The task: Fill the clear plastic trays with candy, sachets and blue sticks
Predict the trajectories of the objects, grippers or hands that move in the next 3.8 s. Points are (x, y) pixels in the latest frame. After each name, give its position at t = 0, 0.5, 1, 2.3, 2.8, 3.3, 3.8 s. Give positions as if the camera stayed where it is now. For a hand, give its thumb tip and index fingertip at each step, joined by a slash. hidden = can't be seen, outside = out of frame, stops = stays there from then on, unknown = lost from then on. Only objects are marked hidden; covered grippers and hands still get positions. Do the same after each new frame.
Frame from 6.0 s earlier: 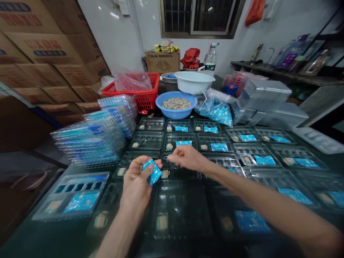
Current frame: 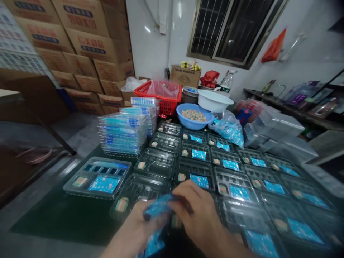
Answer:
bunch of blue sachets: (155, 224) (143, 203) (135, 188) (128, 212) (127, 233) (96, 233) (110, 208)
blue sachet: (160, 205) (169, 142) (165, 130) (169, 133) stops
blue sachet: hidden hidden hidden hidden (131, 196) (160, 171) (154, 174)
right hand: (172, 200)/(171, 197) (177, 140)/(180, 141) (170, 130)/(172, 128) (172, 148)/(175, 150) (142, 189)/(144, 188) (168, 165)/(169, 168) (123, 240)/(119, 241)

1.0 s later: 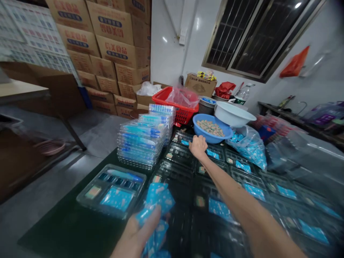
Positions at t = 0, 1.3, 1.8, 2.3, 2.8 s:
bunch of blue sachets: (156, 214) (150, 249) outside outside (130, 239)
blue sachet: hidden (186, 159) (186, 168) stops
blue sachet: hidden hidden (158, 231) (178, 191) (179, 199)
left hand: (160, 207)/(160, 207) (155, 224)/(160, 250) (164, 228)/(163, 254) (128, 220)/(135, 218) (132, 208)/(139, 206)
right hand: (189, 143)/(191, 140) (191, 163)/(194, 166) (170, 223)/(170, 220) (188, 184)/(188, 188) outside

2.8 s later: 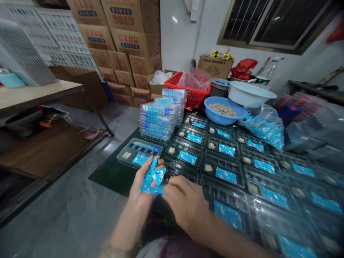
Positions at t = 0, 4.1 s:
blue sachet: (154, 190) (208, 217)
left hand: (153, 159)/(158, 158) (307, 133)/(314, 96)

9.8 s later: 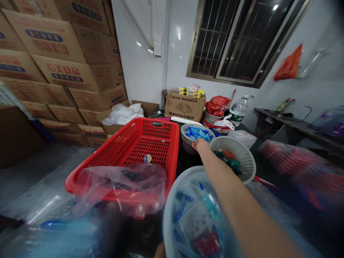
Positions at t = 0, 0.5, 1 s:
white basket of blue sticks: hidden (195, 133) (229, 149)

